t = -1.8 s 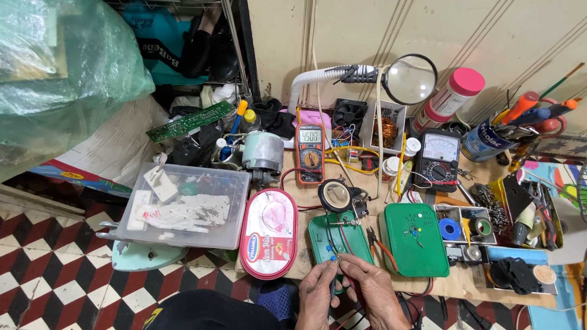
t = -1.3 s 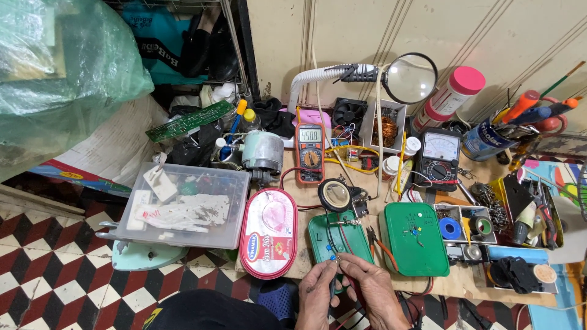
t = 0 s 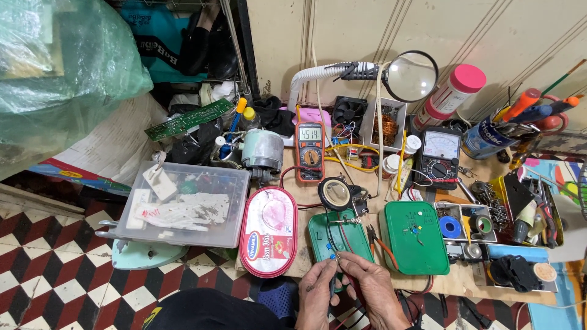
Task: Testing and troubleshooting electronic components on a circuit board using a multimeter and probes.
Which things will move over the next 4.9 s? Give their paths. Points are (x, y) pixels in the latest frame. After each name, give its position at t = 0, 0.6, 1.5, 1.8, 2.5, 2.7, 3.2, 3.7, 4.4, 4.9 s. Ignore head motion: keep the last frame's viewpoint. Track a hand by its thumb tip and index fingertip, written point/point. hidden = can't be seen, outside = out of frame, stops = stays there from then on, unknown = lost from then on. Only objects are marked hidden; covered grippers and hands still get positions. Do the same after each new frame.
black multimeter probe: (333, 283) (332, 284) (327, 286) (325, 286) (329, 295) (343, 300) (347, 301) (349, 303) (351, 306) (356, 294)
red multimeter probe: (350, 278) (350, 278) (352, 267) (351, 268) (377, 254) (438, 251) (428, 234) (443, 239) (440, 242) (407, 267)
small blue capacitor: (333, 257) (332, 257) (331, 245) stops
left hand: (334, 261)/(338, 260) (334, 260)/(339, 259) (322, 265)/(331, 259) (318, 265)/(327, 257) (323, 267)/(332, 263) (340, 270)/(350, 269) (346, 272)/(354, 271) (348, 276)/(357, 272) (351, 278)/(359, 275) (360, 270)/(367, 268)
right hand: (341, 261)/(335, 253) (341, 262)/(336, 254) (342, 252)/(340, 244) (340, 251)/(337, 244) (380, 241)/(375, 239) (429, 239)/(425, 241) (418, 231)/(425, 225) (429, 234)/(427, 236) (425, 236)/(424, 236) (390, 256)/(387, 256)

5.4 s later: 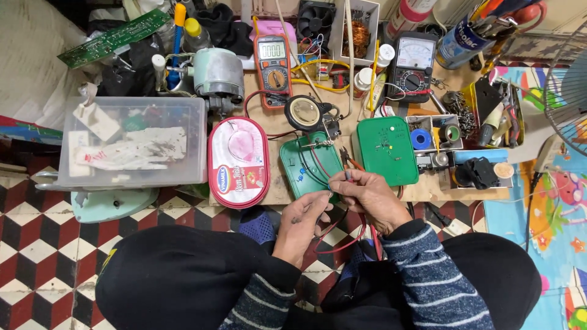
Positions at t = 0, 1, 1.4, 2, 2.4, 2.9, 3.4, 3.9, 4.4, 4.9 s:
red multimeter probe: (351, 182) (347, 185) (338, 187) (341, 197) (342, 198) (342, 199) (343, 199) (343, 196) (338, 191) (331, 189)
small blue capacitor: (331, 186) (321, 186) (318, 186) (317, 187) (318, 189) (318, 190) (320, 192) (321, 193) (319, 192) (315, 192)
right hand: (331, 186)/(331, 183) (324, 192)/(324, 189) (334, 188)/(326, 180) (333, 196)/(325, 188) (332, 195)/(327, 191) (334, 197)/(325, 193) (334, 197)/(325, 195) (333, 196)/(327, 198) (333, 190)/(327, 195) (325, 189)/(320, 195)

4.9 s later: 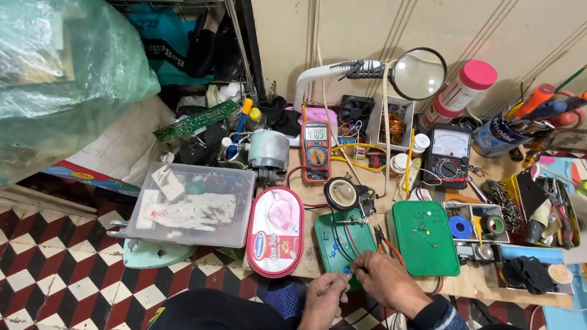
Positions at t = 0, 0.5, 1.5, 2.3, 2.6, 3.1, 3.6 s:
black multimeter probe: (342, 291) (343, 293) (324, 278) (365, 308) (374, 309) (375, 307) (363, 304)
red multimeter probe: (364, 270) (366, 270) (362, 265) (439, 281) (453, 253) (445, 262) (437, 237)
small blue capacitor: (347, 270) (347, 271) (341, 262) (336, 255) stops
left hand: (346, 276)/(350, 279) (348, 275)/(351, 278) (335, 268)/(335, 263) (366, 277)/(376, 279) (372, 279)/(377, 276) (373, 278)/(380, 277) (363, 278)/(372, 277)
right hand: (358, 269)/(352, 275) (361, 270)/(354, 275) (352, 262)/(346, 263) (423, 267)/(420, 268) (442, 250)/(444, 240) (435, 257)/(437, 260) (430, 235)/(430, 231)

